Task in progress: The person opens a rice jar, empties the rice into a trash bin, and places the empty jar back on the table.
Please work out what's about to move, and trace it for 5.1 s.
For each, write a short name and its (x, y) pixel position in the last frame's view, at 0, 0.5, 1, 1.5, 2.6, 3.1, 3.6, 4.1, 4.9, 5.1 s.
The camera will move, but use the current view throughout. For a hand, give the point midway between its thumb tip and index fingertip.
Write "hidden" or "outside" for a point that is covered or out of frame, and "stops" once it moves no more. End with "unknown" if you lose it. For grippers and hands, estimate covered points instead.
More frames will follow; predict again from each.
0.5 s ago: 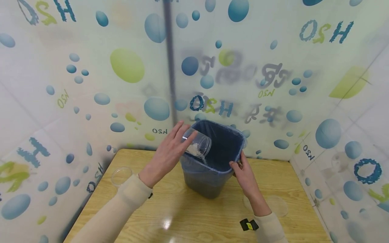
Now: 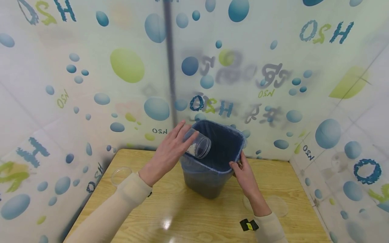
clear plastic jar: (196, 144) (197, 145) (193, 140) (193, 142) (193, 142) (191, 141) (191, 144) (192, 142) (188, 142) (186, 143)
left hand: (185, 138) (188, 140) (183, 135) (183, 136) (185, 138) (184, 139) (183, 138) (181, 140) (175, 143) (174, 145)

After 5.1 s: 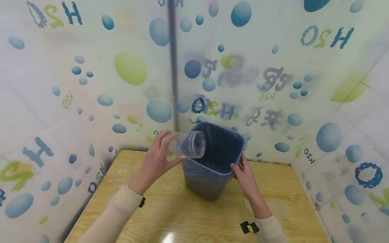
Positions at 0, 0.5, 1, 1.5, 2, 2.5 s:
clear plastic jar: (188, 144) (180, 147) (168, 159) (162, 171) (162, 178) (163, 185)
left hand: (176, 147) (169, 150) (161, 161) (160, 172) (159, 180) (161, 187)

